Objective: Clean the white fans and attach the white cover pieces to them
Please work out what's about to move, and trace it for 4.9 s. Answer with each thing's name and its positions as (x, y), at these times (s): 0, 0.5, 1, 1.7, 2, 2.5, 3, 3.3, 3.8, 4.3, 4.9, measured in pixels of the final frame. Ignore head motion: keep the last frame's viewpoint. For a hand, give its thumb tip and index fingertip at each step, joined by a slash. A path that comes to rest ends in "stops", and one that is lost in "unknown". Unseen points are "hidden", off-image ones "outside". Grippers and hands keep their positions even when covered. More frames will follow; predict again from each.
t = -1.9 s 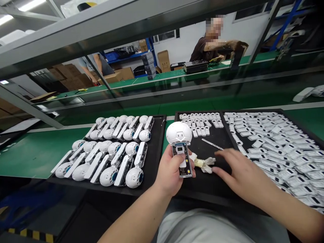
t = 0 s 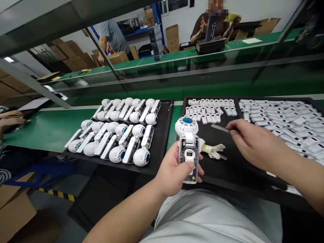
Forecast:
white handheld fan: (188, 147) (220, 155) (227, 164) (231, 168) (229, 169) (230, 173) (230, 174) (226, 177) (225, 166) (221, 157) (210, 145)
metal tweezers: (223, 129) (238, 156) hidden hidden hidden hidden hidden hidden hidden hidden (246, 134)
white cover piece: (189, 159) (220, 174) (227, 186) (229, 187) (226, 186) (227, 191) (227, 191) (224, 192) (222, 183) (223, 172) (214, 160)
left hand: (200, 161)/(193, 150) (231, 181)/(224, 170) (231, 197)/(233, 171) (237, 204)/(237, 178) (236, 206)/(233, 179) (242, 217)/(232, 187) (245, 219)/(234, 185) (239, 216)/(228, 188) (233, 201)/(225, 181) (240, 187)/(226, 171) (210, 141)/(213, 142)
right hand: (232, 131)/(228, 130) (260, 156)/(270, 167) (263, 166)/(273, 173) (263, 165)/(264, 168) (261, 165)/(265, 168) (266, 172)/(266, 177) (271, 175)/(271, 180) (267, 182)/(262, 182) unknown

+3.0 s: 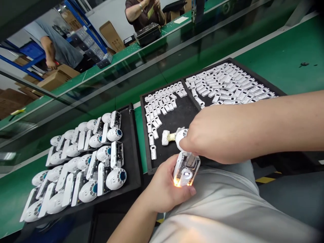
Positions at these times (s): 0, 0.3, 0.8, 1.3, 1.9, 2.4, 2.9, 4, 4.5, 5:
white handheld fan: (186, 159) (186, 162) (183, 152) (176, 147) (157, 145) (153, 138) (154, 131) (137, 133) (141, 141) (118, 157)
white cover piece: (186, 176) (187, 177) (185, 169) (180, 160) (163, 158) (161, 148) (165, 139) (177, 130) (190, 127) hidden
left hand: (199, 194)/(192, 166) (199, 192)/(191, 169) (194, 181)/(187, 165) (193, 167)/(184, 157) (154, 143)/(164, 138) (150, 141)/(162, 136) (154, 132)/(161, 129) (128, 129)/(142, 129) (130, 135)/(145, 138) (110, 152)/(124, 151)
right hand: (207, 146)/(206, 151) (206, 153)/(203, 155) unknown

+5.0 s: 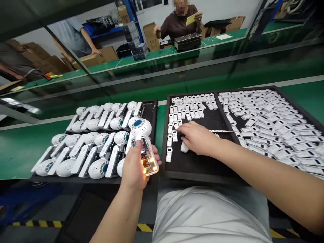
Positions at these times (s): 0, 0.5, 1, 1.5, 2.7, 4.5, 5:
white handheld fan: (144, 145) (123, 161) (130, 156) (174, 137) (165, 136) (155, 148) (160, 145)
cloth-wrapped mallet: (185, 146) (185, 146) (185, 146) hidden (186, 146) (189, 147) (213, 143)
white cover piece: (175, 136) (176, 146) (180, 143) (183, 152) hidden (162, 147) (168, 150)
left hand: (142, 138)/(148, 141) (138, 160)/(144, 149) (150, 163)/(152, 147) (192, 162)/(183, 139) (186, 158)/(179, 139) (171, 148)/(169, 141) (174, 147)/(170, 139)
right hand: (186, 137)/(178, 133) (181, 143)/(174, 142) (185, 144)/(182, 141) (184, 150)/(185, 144) (201, 165)/(205, 176) (204, 158)/(200, 159) (222, 165)/(220, 171)

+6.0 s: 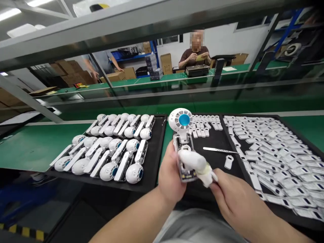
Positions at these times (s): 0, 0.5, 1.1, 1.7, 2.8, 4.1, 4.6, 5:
white handheld fan: (183, 143) (174, 146) (168, 147) (169, 139) (200, 103) stops
cloth-wrapped mallet: (199, 167) (201, 170) (196, 171) (195, 172) (195, 168) stops
white cover piece: (186, 152) (177, 160) (172, 152) (175, 140) hidden hidden hidden (199, 105)
left hand: (179, 153)/(186, 148) (179, 150)/(182, 150) (177, 139)/(179, 144) (186, 134)/(183, 131) unknown
right hand: (216, 186)/(217, 197) (214, 180)/(218, 186) (211, 181)/(215, 186) (211, 182)/(214, 186) (248, 167)/(229, 158) unknown

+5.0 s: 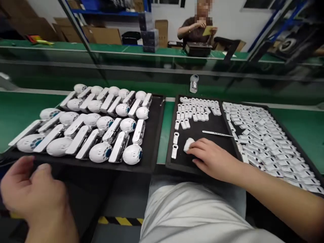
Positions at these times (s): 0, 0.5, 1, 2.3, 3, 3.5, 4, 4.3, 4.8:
white handheld fan: (136, 144) (134, 142) (140, 120) (204, 120) (198, 116) (204, 110) (212, 116) (212, 114) (191, 116)
cloth-wrapped mallet: (190, 145) (190, 145) (190, 145) (190, 145) (200, 137) (214, 135) (209, 134) (205, 133) (211, 137)
white cover piece: (175, 152) (177, 157) (201, 149) (196, 137) (191, 128) (190, 127) (197, 135) (195, 132) (179, 134)
right hand: (197, 157)/(188, 154) (182, 150)/(177, 154) (210, 145)/(201, 143) (210, 146)/(209, 134) (218, 155)/(218, 164) (223, 153)/(221, 160) unknown

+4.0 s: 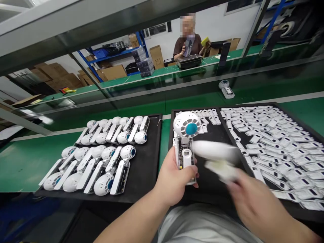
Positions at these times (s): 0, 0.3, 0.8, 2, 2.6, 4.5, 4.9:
white handheld fan: (185, 145) (183, 146) (163, 150) (175, 102) stops
white handheld fan: (142, 131) (142, 131) (142, 131) (137, 130) (156, 125) (175, 140) (170, 129)
cloth-wrapped mallet: (204, 153) (198, 154) (211, 155) hidden (201, 158) (196, 168) (200, 161)
white cover piece: (187, 159) (184, 157) (169, 160) hidden hidden hidden hidden
white cover piece: hidden hidden hidden (185, 161) (205, 163) (178, 150) (172, 135)
left hand: (196, 167)/(188, 156) (197, 167)/(188, 155) (177, 153)/(176, 151) (137, 133)/(132, 113) (161, 133)/(158, 129) (174, 158)/(178, 144) (177, 142)/(173, 133)

